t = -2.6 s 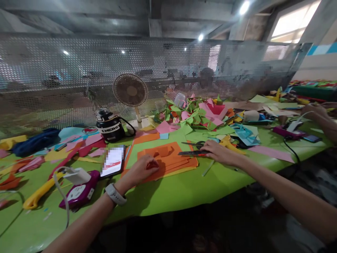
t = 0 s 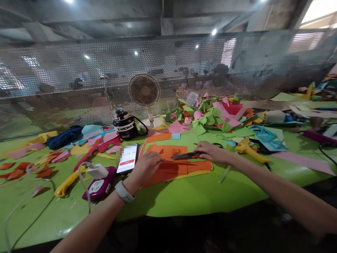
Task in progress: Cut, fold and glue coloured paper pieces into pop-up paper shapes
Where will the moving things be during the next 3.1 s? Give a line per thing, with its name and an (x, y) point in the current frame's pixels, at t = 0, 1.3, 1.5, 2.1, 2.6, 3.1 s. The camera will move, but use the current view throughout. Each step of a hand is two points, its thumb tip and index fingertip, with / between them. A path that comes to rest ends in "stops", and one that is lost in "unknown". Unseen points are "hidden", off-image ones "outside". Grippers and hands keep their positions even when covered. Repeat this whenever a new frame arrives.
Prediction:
black-handled scissors: (189, 155) (201, 142) (194, 151) (194, 155) stops
left hand: (161, 161)/(163, 163) (152, 162)/(165, 154) (169, 166)/(171, 153) (180, 175)/(176, 157) (181, 176)/(177, 157) (184, 177)/(178, 157)
right hand: (198, 156)/(193, 155) (208, 145)/(204, 143) (203, 152)/(197, 150) (204, 156)/(197, 154) (203, 156)/(198, 157) (206, 156)/(196, 153)

